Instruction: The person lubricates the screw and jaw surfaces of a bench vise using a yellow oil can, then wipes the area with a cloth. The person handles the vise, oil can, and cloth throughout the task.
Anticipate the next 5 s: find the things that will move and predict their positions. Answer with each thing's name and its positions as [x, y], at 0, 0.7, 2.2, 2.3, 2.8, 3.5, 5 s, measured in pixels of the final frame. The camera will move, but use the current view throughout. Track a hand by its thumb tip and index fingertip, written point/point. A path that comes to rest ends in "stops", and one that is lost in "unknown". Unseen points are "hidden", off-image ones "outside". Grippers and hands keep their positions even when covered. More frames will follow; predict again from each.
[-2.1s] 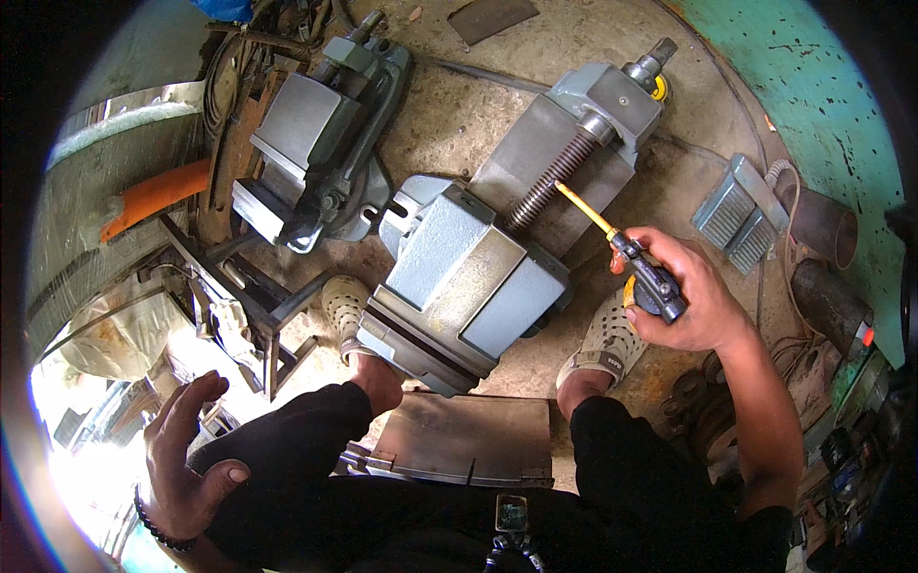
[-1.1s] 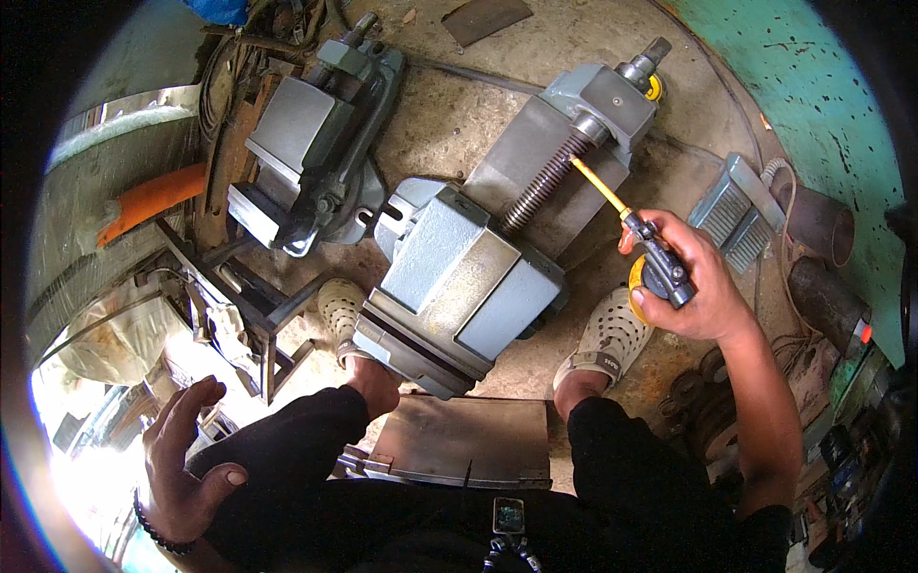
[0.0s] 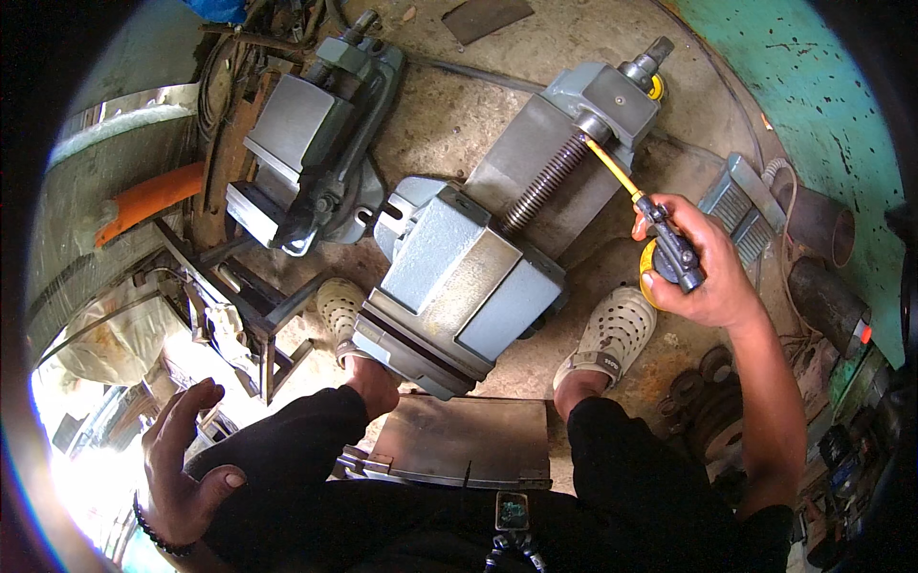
yellow oil can with black pump and long spout: [666, 251] [651, 271] [605, 322] [606, 323] [623, 301] [625, 300] [660, 263]
right hand: [657, 277]/[646, 212] [637, 297]/[631, 225] [599, 349]/[585, 278] [599, 350]/[585, 279] [610, 330]/[603, 257] [611, 328]/[606, 253] [645, 285]/[641, 220]

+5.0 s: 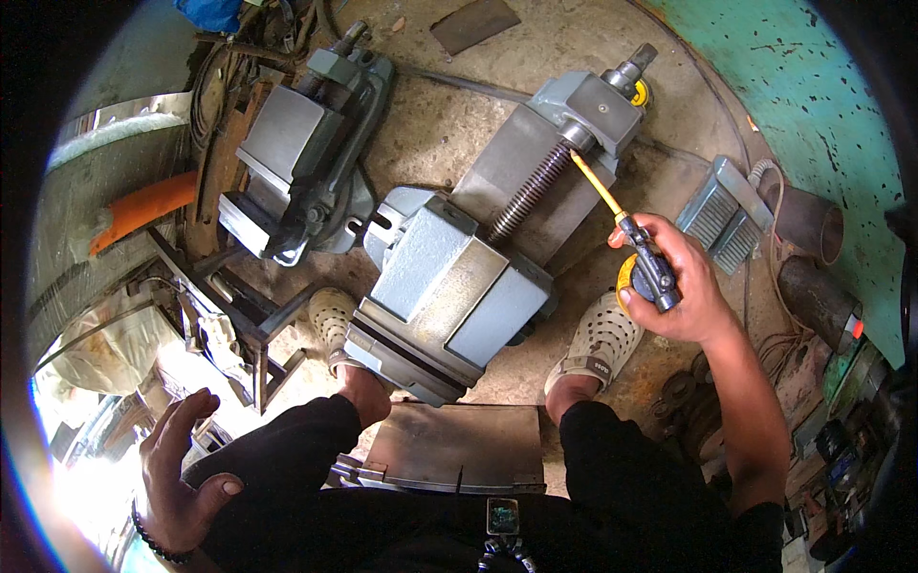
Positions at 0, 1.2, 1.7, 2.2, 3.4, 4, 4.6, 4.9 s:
yellow oil can with black pump and long spout: [645, 266] [667, 275] [678, 238] [666, 261] [618, 291] [630, 290] [579, 277] [579, 258]
right hand: [631, 289]/[625, 225] [650, 289]/[668, 229] [655, 241]/[688, 210] [649, 267]/[676, 228] [608, 311]/[608, 258] [618, 316]/[616, 251] [576, 303]/[561, 244] [576, 285]/[561, 215]

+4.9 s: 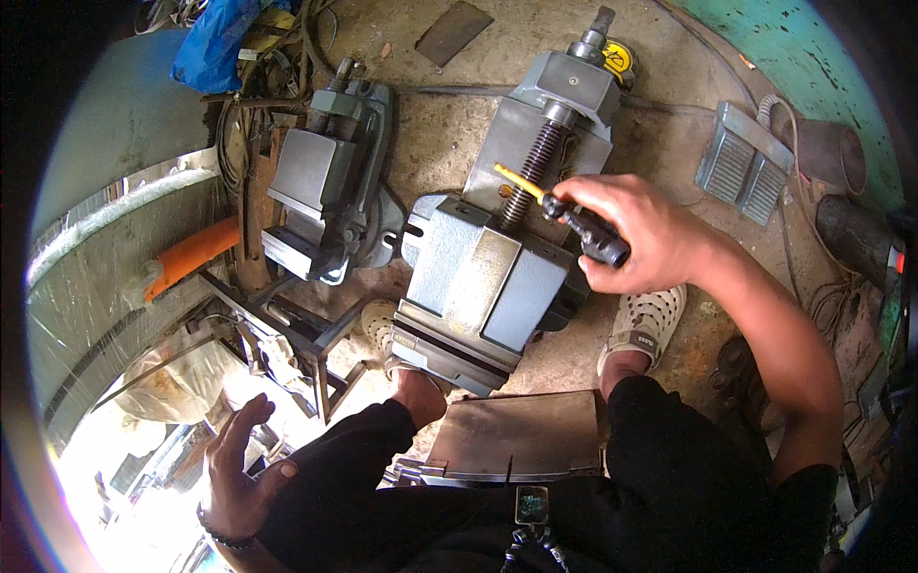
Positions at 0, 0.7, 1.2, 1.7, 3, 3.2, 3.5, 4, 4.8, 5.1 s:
yellow oil can with black pump and long spout: [585, 229] [595, 237] [700, 222] [721, 242] [693, 248] [726, 249] [719, 263] [737, 239] stops
right hand: [587, 257]/[560, 192] [597, 261]/[566, 196] [687, 230]/[710, 179] [709, 244]/[737, 214] [685, 258]/[694, 212] [716, 248]/[743, 217] [717, 270]/[743, 240] [708, 293]/[712, 246] [555, 255]/[540, 196] [578, 243]/[551, 194]

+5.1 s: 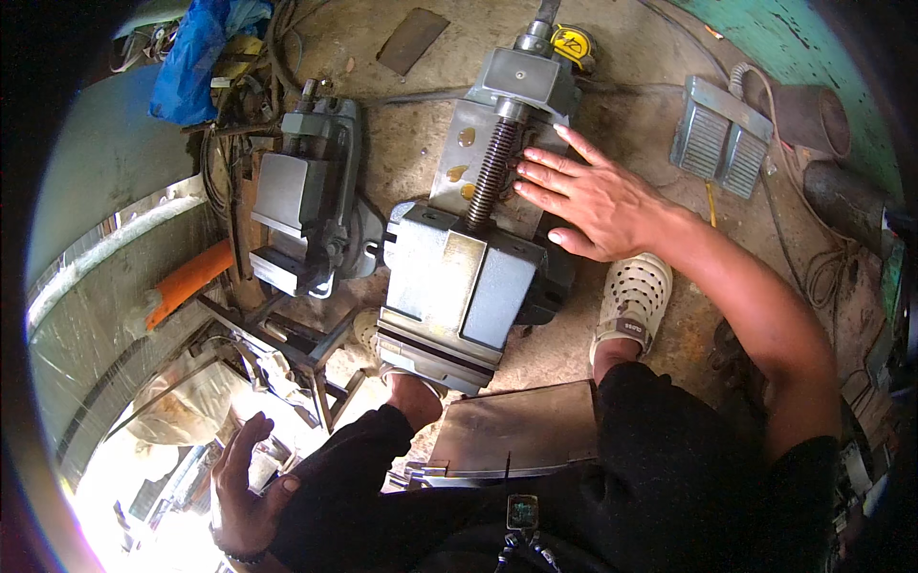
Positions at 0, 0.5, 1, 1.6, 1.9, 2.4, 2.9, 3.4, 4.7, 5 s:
right hand: [549, 236]/[518, 189] [549, 241]/[519, 188] [553, 215]/[526, 159] [560, 215]/[531, 158] [564, 217]/[538, 156] [548, 212]/[523, 157] [554, 210]/[528, 153] [571, 226]/[542, 165] [559, 235]/[517, 199] [550, 238]/[509, 207]

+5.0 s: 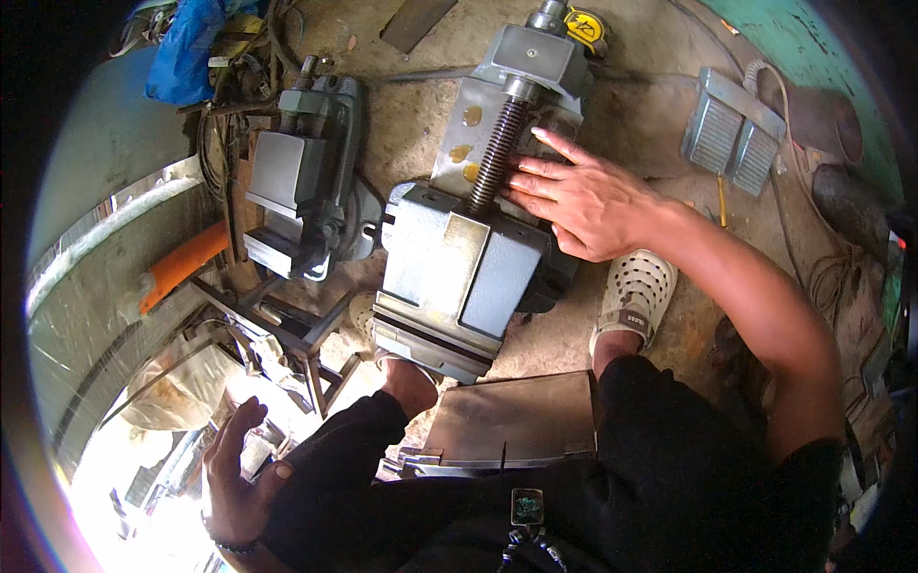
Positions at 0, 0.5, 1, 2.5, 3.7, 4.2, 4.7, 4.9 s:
left hand: [294, 467]/[247, 402] [295, 467]/[247, 404] [293, 466]/[246, 405] [295, 468]/[247, 405] [300, 476]/[250, 410] [298, 534]/[260, 435] [288, 352]/[274, 290] [327, 324]/[317, 275]
right hand: [555, 225]/[513, 191] [563, 225]/[517, 197] [546, 234]/[506, 204] [577, 210]/[555, 149] [543, 222]/[522, 181] [596, 231]/[569, 174] [579, 267]/[549, 186] [525, 280]/[496, 195]

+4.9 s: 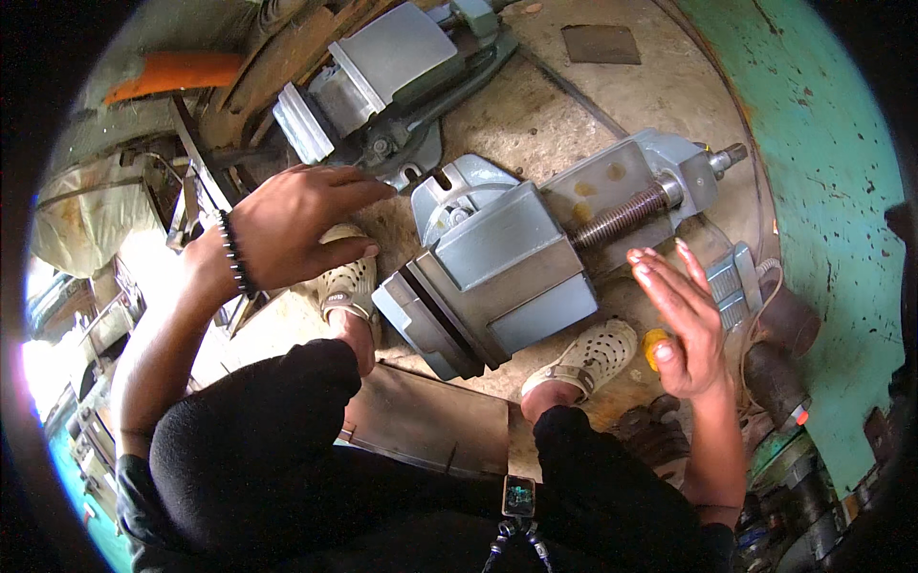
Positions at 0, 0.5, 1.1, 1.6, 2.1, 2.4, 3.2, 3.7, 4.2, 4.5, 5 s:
left hand: [361, 254]/[377, 192] [389, 247]/[407, 201] [406, 248]/[424, 217] [371, 270]/[395, 225] [344, 278]/[375, 228] [343, 283]/[373, 230] [344, 285]/[373, 235] [345, 286]/[373, 237] [342, 279]/[369, 230] [348, 276]/[370, 231] [353, 273]/[379, 227]
right hand: [652, 346]/[635, 262] [559, 171]/[586, 139] [482, 115]/[577, 126] [529, 102]/[613, 144] [589, 106]/[642, 171] [625, 114]/[661, 188] [626, 117]/[661, 185] [613, 98]/[657, 164] [538, 89]/[571, 96] [620, 190]/[593, 152] [612, 214]/[584, 188]

